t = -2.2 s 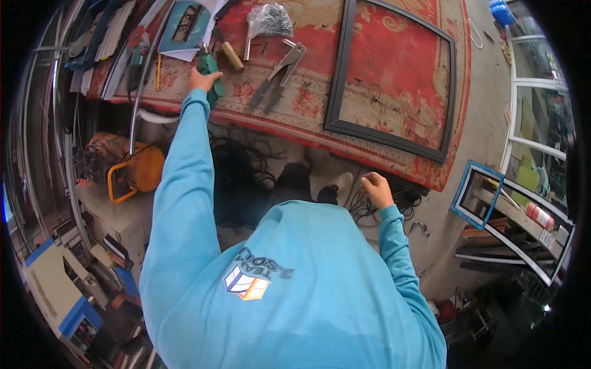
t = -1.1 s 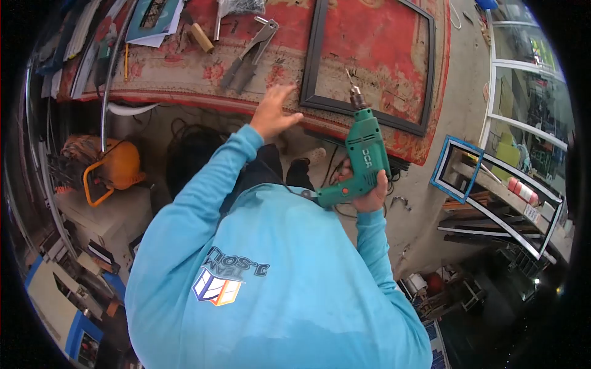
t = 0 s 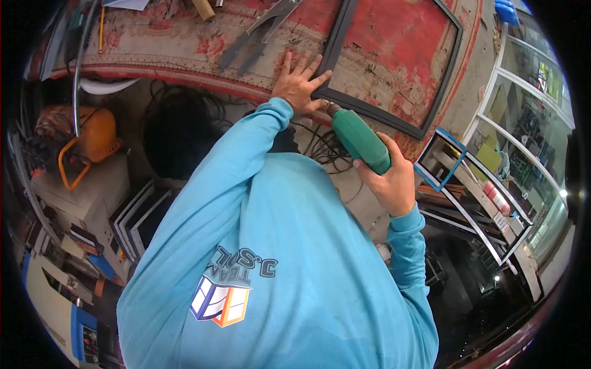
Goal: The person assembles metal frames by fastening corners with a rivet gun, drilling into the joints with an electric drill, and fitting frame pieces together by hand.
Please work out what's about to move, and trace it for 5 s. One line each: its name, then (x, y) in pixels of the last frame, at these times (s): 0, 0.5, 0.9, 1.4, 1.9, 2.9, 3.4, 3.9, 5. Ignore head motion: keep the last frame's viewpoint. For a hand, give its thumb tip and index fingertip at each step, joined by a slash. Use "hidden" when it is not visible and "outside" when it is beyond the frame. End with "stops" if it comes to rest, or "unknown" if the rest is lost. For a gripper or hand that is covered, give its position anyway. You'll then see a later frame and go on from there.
green electric drill: (365, 143) (356, 137) (355, 129) (351, 128) (348, 127) (351, 122) (347, 118) (347, 115) (339, 109)

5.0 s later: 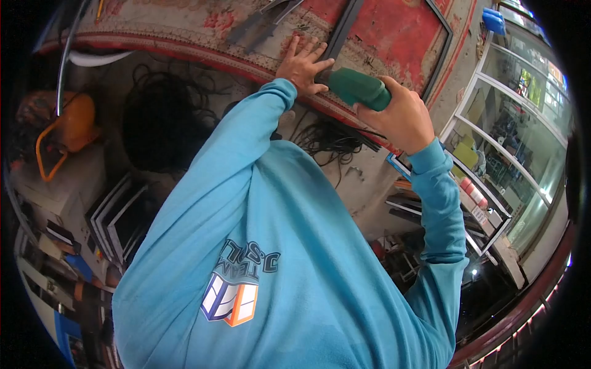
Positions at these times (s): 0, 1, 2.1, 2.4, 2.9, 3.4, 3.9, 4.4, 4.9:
green electric drill: (357, 89) (353, 84) (360, 88) (395, 124) (310, 103) (190, 12) outside (205, 4) (205, 4)
hand rivet gun: (266, 18) (266, 18) (266, 18) (266, 18) (266, 18) (266, 18) (293, 10) (369, 117) (341, 167)
left hand: (320, 85)/(333, 60) (323, 87)/(331, 60) (324, 88)/(333, 60) (322, 87)/(331, 63) (303, 103)/(310, 86) (207, 24)/(179, 9) (217, 4)/outside outside outside
right hand: (362, 108)/(375, 89) (358, 104)/(373, 81) (364, 103)/(375, 86) (402, 145)/(407, 123) (312, 146)/(333, 102) (267, 20)/(302, 15) (275, 22)/(314, 13) (349, 139)/(357, 119) (309, 233)/(314, 234)

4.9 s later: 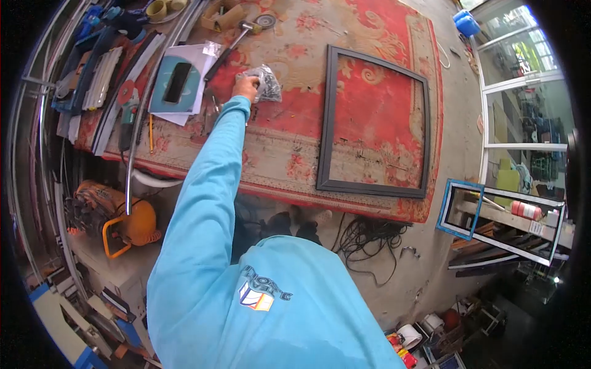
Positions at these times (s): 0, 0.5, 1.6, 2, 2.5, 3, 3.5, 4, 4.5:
hand rivet gun: (359, 249) (359, 277) (346, 232) (342, 232) (343, 233) (341, 229) (339, 223) (338, 215) (341, 207)
left hand: (258, 84)/(260, 79) (249, 84)/(247, 81) (318, 196)/(321, 199) (322, 192)/(326, 200) (322, 190)/(326, 195) (323, 191)/(331, 199) (323, 193)/(320, 185) (322, 190)/(319, 172) (321, 189)/(319, 172)
right hand: (360, 317)/(365, 318) (351, 283)/(354, 287) (345, 258)/(346, 237) (345, 261)/(341, 239) (345, 261)/(342, 238) (340, 260)/(339, 233) (334, 231)/(336, 225) (340, 211)/(337, 216) (337, 203)/(342, 210)

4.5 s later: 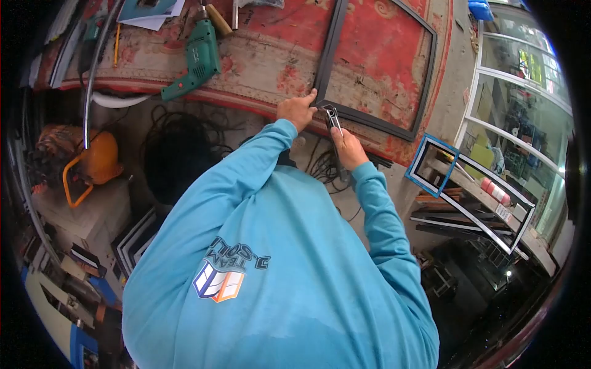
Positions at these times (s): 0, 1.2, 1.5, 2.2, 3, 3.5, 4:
hand rivet gun: (336, 132) (331, 145) (332, 141) (328, 140) (345, 176) (334, 220) (402, 191)
left hand: (315, 109)/(315, 90) (327, 98)/(335, 122) (324, 97)/(332, 121) (327, 99)/(332, 121) (357, 145)/(348, 156) (306, 148)/(310, 141) (314, 123)/(316, 120)
right hand: (334, 127)/(336, 136) (328, 176)/(337, 169) (326, 170)/(331, 161) (319, 169)/(321, 165) (334, 193)/(337, 190) (328, 236)/(336, 232) (385, 196)/(386, 184)

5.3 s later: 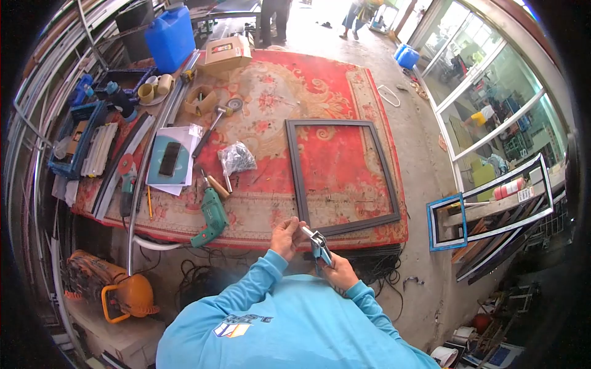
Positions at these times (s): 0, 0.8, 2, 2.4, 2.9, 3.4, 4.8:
hand rivet gun: (320, 249) (317, 250) (318, 244) (319, 246) (314, 236) (313, 241) (316, 254)
left hand: (293, 218)/(297, 221) (298, 221)/(306, 225) (308, 237)/(297, 222) (307, 236)/(297, 222) (308, 237)/(298, 221) (295, 230)/(309, 241) (298, 227)/(311, 234)
right hand: (323, 266)/(319, 249) (319, 272)/(314, 249) (318, 235)/(324, 249) (319, 236)/(323, 249) (312, 236)/(321, 243) (317, 250)/(320, 248) (323, 275)/(331, 271)

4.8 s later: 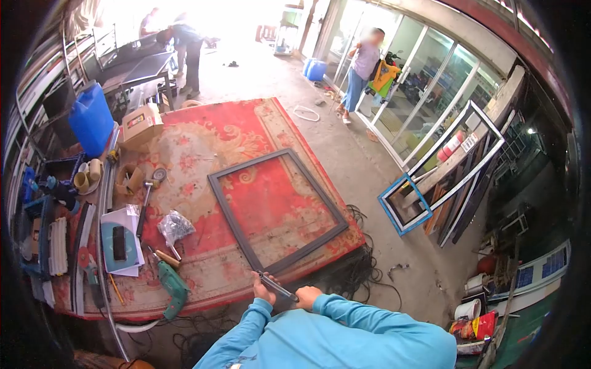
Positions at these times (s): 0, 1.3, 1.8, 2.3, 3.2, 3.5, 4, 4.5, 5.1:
hand rivet gun: (279, 290) (210, 261) (198, 264) stops
dark metal frame with blue film backing: (276, 210) (276, 210) (279, 215) (282, 229) (326, 188) (317, 186) (300, 192) (281, 201) (278, 202)
left hand: (250, 271)/(266, 273) (215, 243)/(203, 241) (226, 264)/(219, 256) (272, 288)/(267, 271) (225, 240)/(224, 234) (237, 209)/(237, 205) (235, 182)/(243, 182) (205, 202)/(218, 199) (159, 191)/(172, 171)
right hand: (293, 305)/(300, 299) (281, 294)/(278, 286) (305, 264)/(300, 249) (289, 282)/(291, 266) (401, 165)/(426, 128) (370, 146)/(375, 110) (308, 175)/(290, 147) (231, 191)/(236, 178) (224, 196)/(237, 189)

